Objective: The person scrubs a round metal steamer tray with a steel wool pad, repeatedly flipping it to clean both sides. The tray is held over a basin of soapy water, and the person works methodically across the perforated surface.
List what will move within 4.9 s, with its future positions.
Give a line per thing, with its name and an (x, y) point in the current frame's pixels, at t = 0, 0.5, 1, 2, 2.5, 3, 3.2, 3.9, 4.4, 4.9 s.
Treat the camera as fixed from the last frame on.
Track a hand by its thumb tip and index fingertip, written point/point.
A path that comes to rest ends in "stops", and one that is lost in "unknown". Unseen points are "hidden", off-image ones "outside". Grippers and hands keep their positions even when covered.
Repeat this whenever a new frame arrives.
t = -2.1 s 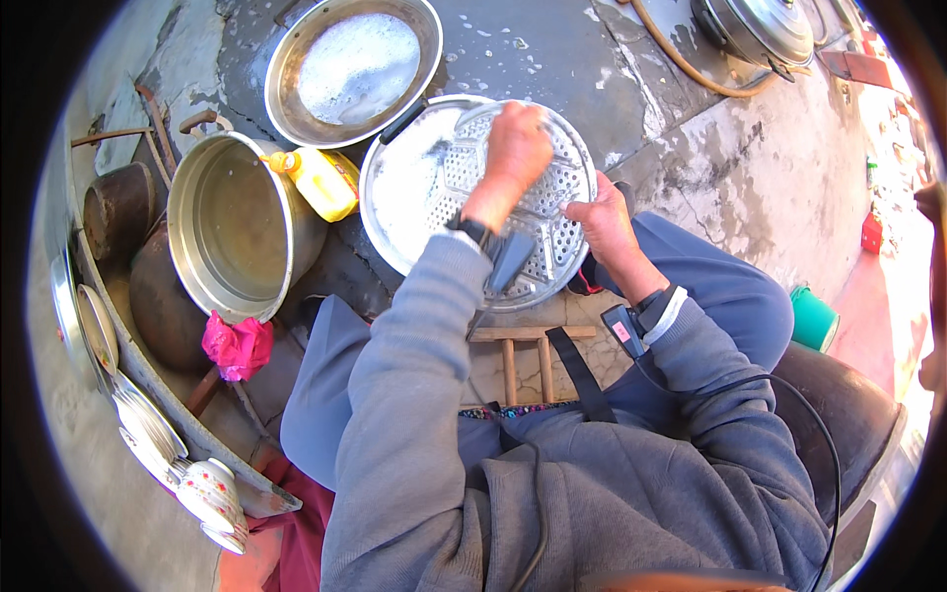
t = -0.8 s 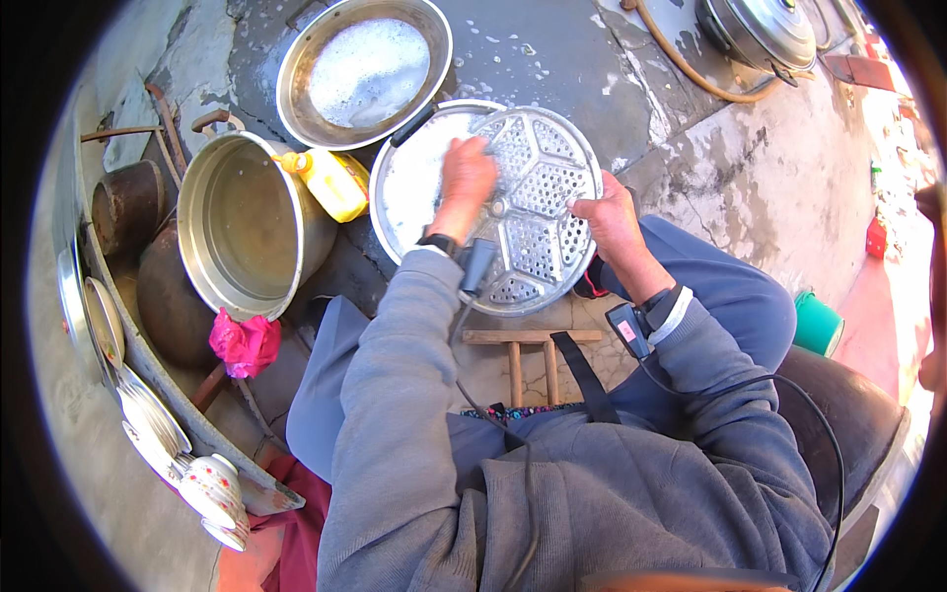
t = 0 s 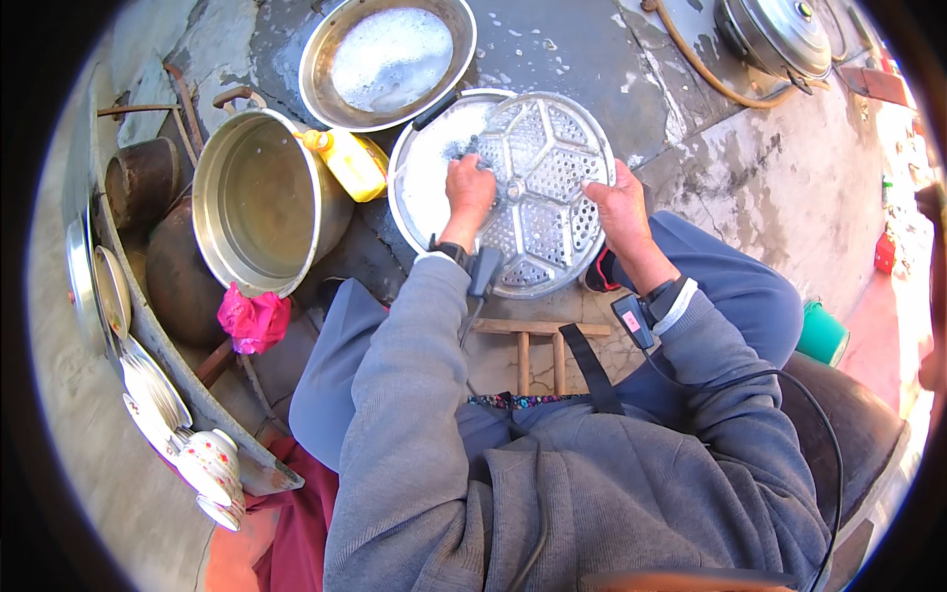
steel wool pad: (478, 163) (490, 185) (550, 164) (561, 167) (574, 172) (446, 194) (480, 155) (529, 143) (531, 135) (534, 129)
left hand: (482, 173)/(480, 160) (494, 192)/(490, 178) (556, 177)/(548, 159) (563, 179)/(558, 161) (569, 184)/(570, 168) (446, 204)/(443, 196) (483, 162)/(481, 149) (533, 159)/(534, 145) (535, 148)/(530, 130) (537, 134)/(533, 118)
right hand: (584, 184)/(582, 164) (592, 181)/(590, 157) (591, 181)/(588, 166) (599, 181)/(595, 164) (594, 193)/(592, 174) (587, 158)/(576, 147) (580, 181)/(573, 163) (581, 183)/(576, 162) (578, 181)/(576, 170) (577, 164)/(569, 140)

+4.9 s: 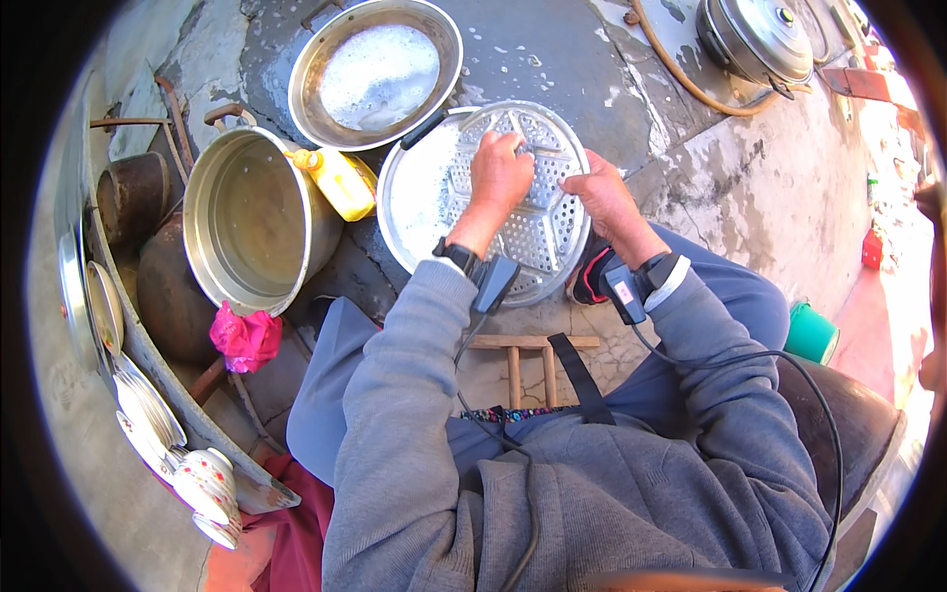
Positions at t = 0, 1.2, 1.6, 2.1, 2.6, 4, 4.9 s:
steel wool pad: (519, 147) (513, 125) (533, 151) (546, 144) (556, 131) (517, 101) (474, 161)
left hand: (523, 151)/(519, 135) (517, 134)/(519, 122) (532, 165)/(534, 154) (544, 153)/(544, 142) (551, 137)/(555, 130) (527, 105)/(521, 101) (478, 168)/(475, 158)
right hand: (562, 180)/(554, 156) (559, 191)/(552, 163) (559, 191)/(553, 162) (556, 188)/(551, 164) (556, 189)/(550, 164) (557, 195)/(551, 161) (566, 201)/(562, 171)

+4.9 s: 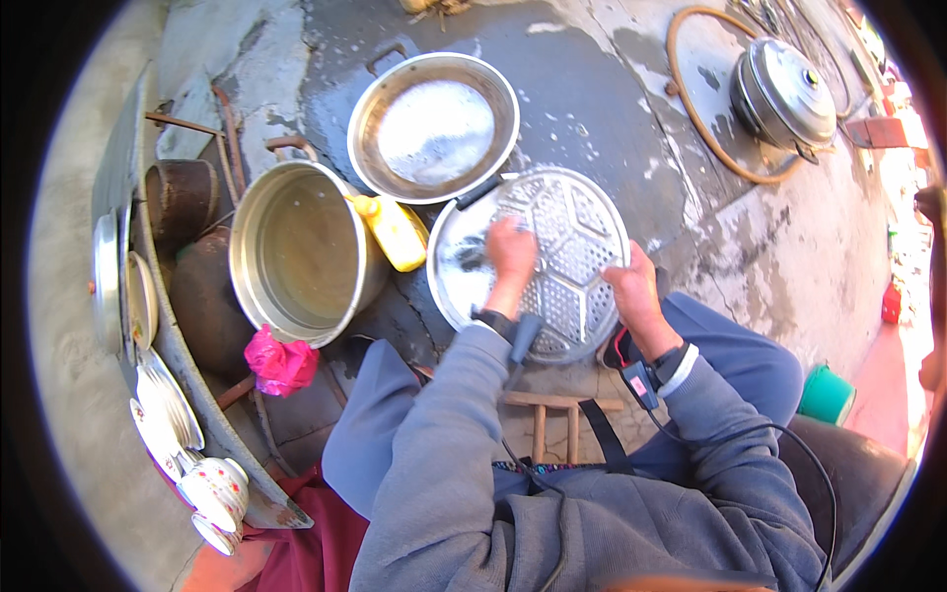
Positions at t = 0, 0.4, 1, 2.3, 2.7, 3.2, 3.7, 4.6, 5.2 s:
steel wool pad: (521, 225) (502, 249) (507, 259) (472, 254) (571, 212) (571, 181) (573, 188) (531, 206) (493, 233)
left hand: (524, 232)/(522, 222) (510, 257)/(510, 248) (517, 263)/(511, 252) (481, 256)/(472, 247) (568, 220)/(569, 206) (574, 199)/(572, 185) (571, 197)/(573, 187) (528, 219)/(531, 208) (493, 238)/(493, 231)
right hand: (606, 272)/(604, 243) (607, 279)/(604, 248) (602, 281)/(606, 259) (607, 234)/(605, 213) (602, 268)/(602, 237) (599, 276)/(600, 250) (597, 275)/(597, 249) (598, 266)/(596, 246) (592, 214)/(589, 211)

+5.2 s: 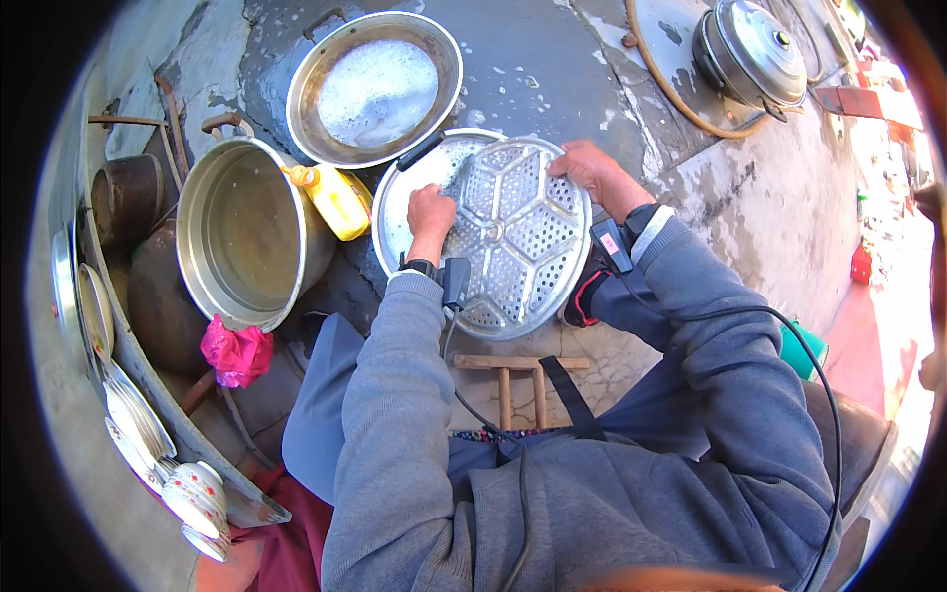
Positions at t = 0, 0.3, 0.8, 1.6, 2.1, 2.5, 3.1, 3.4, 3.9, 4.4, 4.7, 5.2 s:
round perforated metal steamer tray: (516, 237) (513, 225) (509, 226) (507, 225) (517, 240) (524, 236) (523, 225) (528, 219) (519, 211) stops
steel wool pad: (441, 192) (471, 149) (503, 127) (493, 125) (463, 170) (472, 163) (525, 141) (487, 163) (526, 162) (509, 137) (459, 172) (508, 131)
left hand: (441, 198)/(441, 191) (474, 158)/(472, 146) (513, 138)/(513, 128) (497, 134)/(500, 125) (462, 181)/(464, 169) (474, 173)/(475, 164) (535, 149)/(531, 133) (484, 176)/(486, 164) (517, 172)/(515, 157) (511, 147)/(509, 133) (463, 171)/(461, 163) (509, 141)/(506, 127)
right hand: (544, 166)/(541, 163) (554, 199)/(552, 184) (554, 229)/(557, 215) (553, 233)/(556, 215) (562, 193)/(559, 187) (551, 183)/(546, 171) (562, 227)/(564, 208) (573, 223)/(572, 206) (571, 220)/(572, 204) (569, 222)/(569, 207) stops

